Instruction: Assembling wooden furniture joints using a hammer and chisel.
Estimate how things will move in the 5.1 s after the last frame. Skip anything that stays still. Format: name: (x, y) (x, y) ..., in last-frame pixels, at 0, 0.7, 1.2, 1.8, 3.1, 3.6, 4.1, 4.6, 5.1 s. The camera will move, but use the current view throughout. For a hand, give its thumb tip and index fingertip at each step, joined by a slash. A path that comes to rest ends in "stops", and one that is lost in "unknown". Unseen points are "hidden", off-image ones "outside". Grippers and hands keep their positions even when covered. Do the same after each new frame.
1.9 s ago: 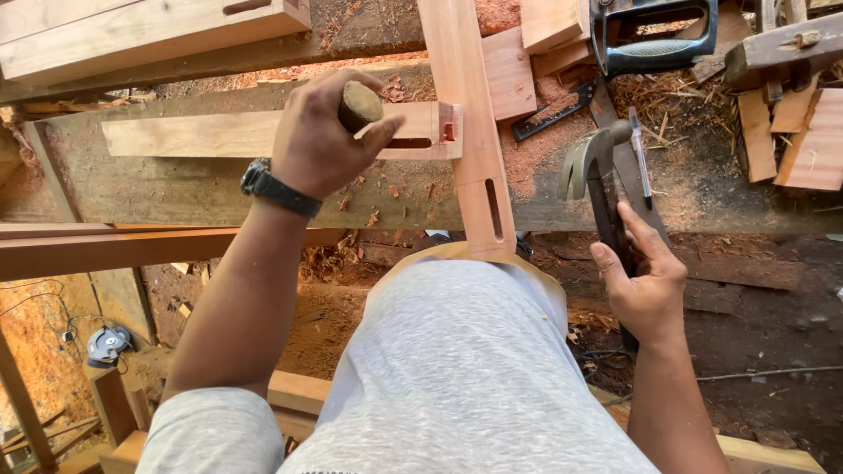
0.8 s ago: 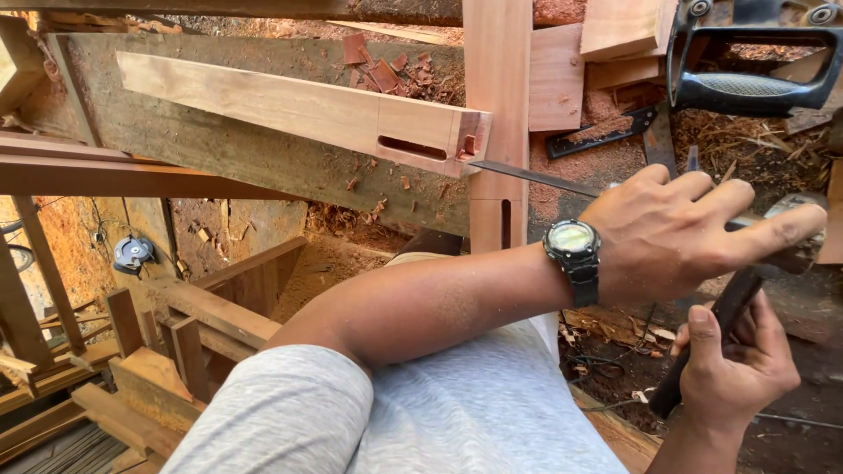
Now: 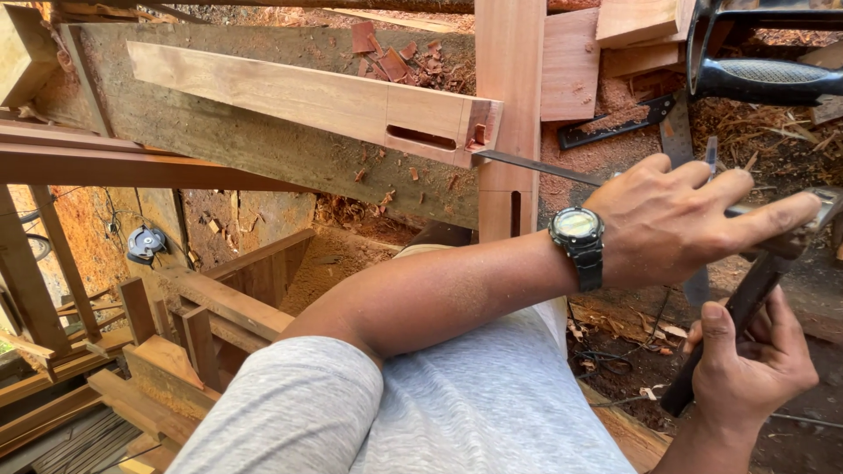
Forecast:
claw hammer with black handle: (748, 296) (745, 297) (756, 301) (770, 308) (768, 332) (753, 333) (738, 306) (757, 316) (760, 314)
wide chisel with wooden handle: (630, 192) (626, 185) (623, 185) (627, 185) (627, 182) (620, 183) (607, 181) stops
left hand: (729, 227)/(816, 199) (721, 215)/(815, 191) (718, 218)/(810, 196) (713, 220)/(807, 197) (735, 212)/(806, 187) (723, 218)/(790, 193) (693, 207)/(780, 190) (687, 210)/(776, 190) (733, 225)/(794, 196)
right hand: (715, 297)/(756, 277) (708, 301)/(749, 280) (721, 298)/(752, 281) (736, 304)/(756, 299) (737, 328)/(770, 329) (722, 326)/(754, 325) (684, 315)/(711, 323) (712, 319)/(733, 330) (713, 325)/(751, 318)

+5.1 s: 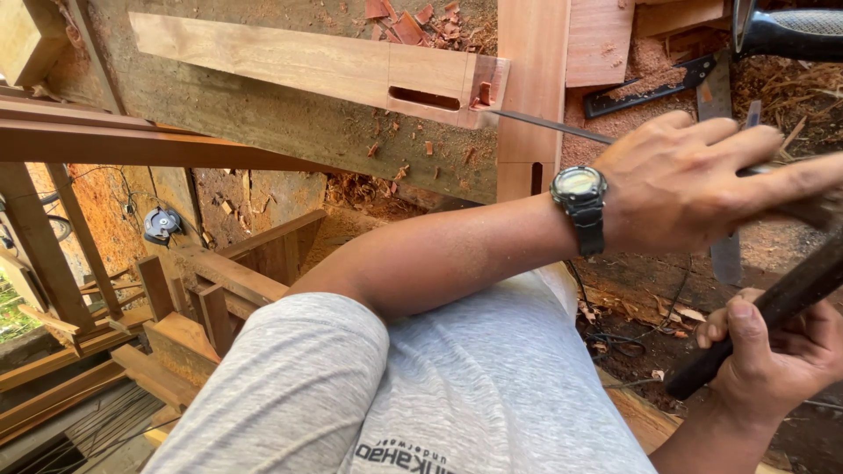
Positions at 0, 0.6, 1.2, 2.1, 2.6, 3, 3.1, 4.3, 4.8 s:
claw hammer with black handle: (793, 290) (786, 283) (777, 275) (771, 277) (784, 303) (762, 282) (767, 280) (764, 286) (761, 294)
wide chisel with wooden handle: (639, 147) (647, 140) (637, 141) (632, 142) (635, 140) (633, 143) (628, 145) (619, 140) (631, 143)
left hand: (770, 194)/outside (765, 178)/(838, 154) (745, 167)/(825, 135) (746, 172)/(817, 142) (747, 168)/(815, 140) (738, 171)/(817, 142) (721, 168)/(821, 142) (715, 161)/(804, 138) (753, 177)/(831, 150)
right hand: (742, 301)/(783, 293) (738, 288)/(778, 277) (733, 284)/(771, 279) (728, 283)/(762, 284) (753, 295)/(752, 308) (710, 294)/(747, 301) (714, 292)/(746, 298) (723, 290)/(755, 293) (718, 299)/(753, 304)

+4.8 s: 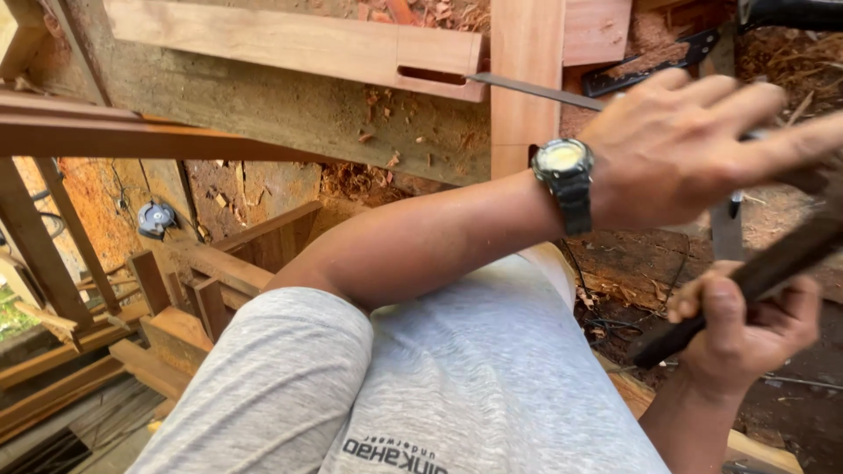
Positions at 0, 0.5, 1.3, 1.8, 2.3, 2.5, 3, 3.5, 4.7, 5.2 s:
claw hammer with black handle: (764, 270) (711, 265) (589, 192) (615, 155) (629, 149) (627, 149) (628, 149) (628, 145) hidden hidden
wide chisel with wooden handle: (632, 115) (267, 52) (184, 83) (293, 109) (212, 47) (226, 50) (254, 79) (134, 14) hidden (219, 45)
tapered wooden leg with mortise: (295, 43) (253, 37) (186, 42) (187, 44) (204, 45) (208, 41) (218, 55) stops
left hand: (758, 148)/outside (381, 101)/outside (249, 89)/(252, 29) (360, 102)/(381, 72) (302, 118)/(310, 49) (311, 110)/(302, 68) (297, 78)/(286, 33) (216, 48)/outside (217, 23)/(229, 40) (215, 15)/(228, 34)
right hand: (719, 277)/(755, 281) (676, 268)/(728, 239) (561, 217)/(608, 184) (586, 179)/(636, 145) (600, 176)/(650, 147) stops

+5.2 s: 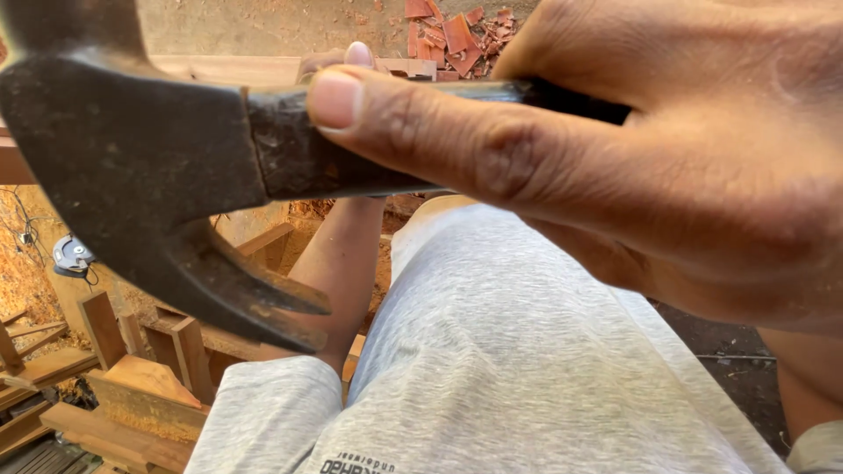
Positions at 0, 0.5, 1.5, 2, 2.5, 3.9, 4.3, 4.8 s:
claw hammer with black handle: hidden hidden (456, 97) (557, 80) (477, 92) (479, 99) (518, 85) (450, 104)
wide chisel with wooden handle: (345, 68) (330, 66) (371, 76) (367, 92) hidden (448, 133) (371, 91) hidden
left hand: (352, 38)/(352, 57) (339, 33)/(338, 53) (379, 77)/(380, 78) (363, 66)/(357, 66) (355, 72)/(352, 60) (456, 84)/(447, 95) (372, 68)/(328, 71) (346, 80)/(337, 74)

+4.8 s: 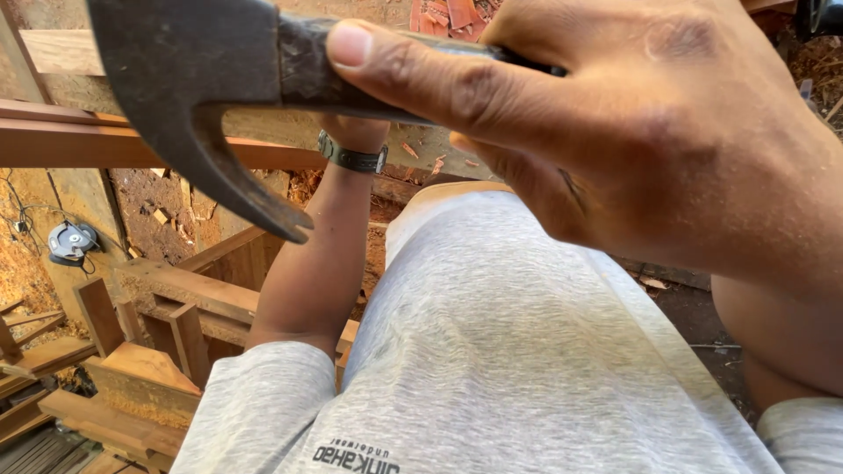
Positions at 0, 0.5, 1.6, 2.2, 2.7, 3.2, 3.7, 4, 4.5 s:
claw hammer with black handle: (441, 79) (412, 86) (456, 83) (470, 81) (488, 79) (449, 71) (472, 74) (457, 84) (511, 63)
wide chisel with wooden handle: hidden hidden (342, 53) hidden hidden hidden (351, 56) (351, 50) (363, 75)
left hand: (337, 62)/(327, 56) (333, 72)/(330, 67) (344, 48)/(340, 45) (359, 62)/(346, 54) (360, 47)/(348, 44) (355, 55)/(322, 44) (367, 52)/(368, 33) (354, 61)/(362, 41) (359, 47)/(363, 55)
right hand: (677, 84)/(635, 37) (693, 50)/(629, 13) (461, 93)/(341, 61) (496, 98)/(388, 60) (498, 95)/(415, 49) (466, 81)/(367, 43) (476, 91)/(378, 54) (481, 100)/(379, 55) (530, 89)/(437, 18)

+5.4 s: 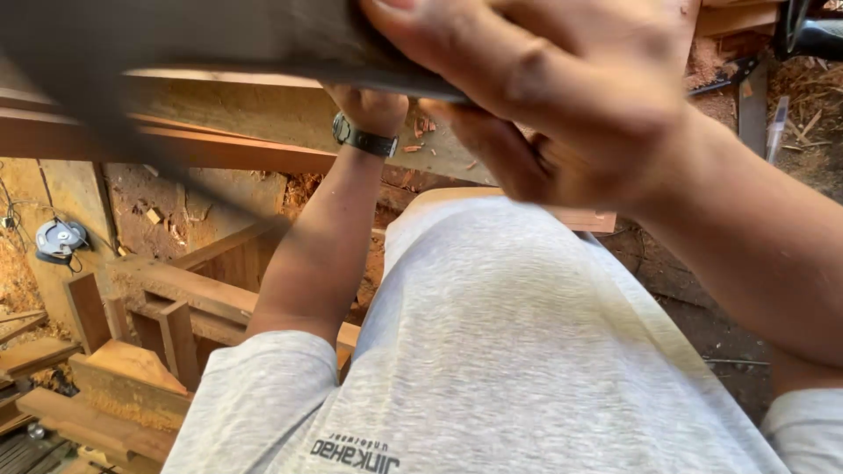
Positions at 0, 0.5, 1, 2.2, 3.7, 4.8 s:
claw hammer with black handle: (382, 39) (496, 68) (533, 46) (491, 81) (518, 68) (454, 71)
wide chisel with wooden handle: (431, 106) (465, 124) (375, 63) (444, 103) (436, 100) hidden
left hand: (370, 55)/(354, 33) (500, 127)/(493, 122) (379, 42)/(368, 61) (470, 96)/(460, 86) (483, 102)/(488, 105) (389, 57)/(375, 39)
right hand: (471, 68)/(381, 31) (506, 85)/(448, 9) (548, 64)/outside (499, 105)/(435, 42) (525, 93)/(476, 4) (475, 102)/(401, 43)

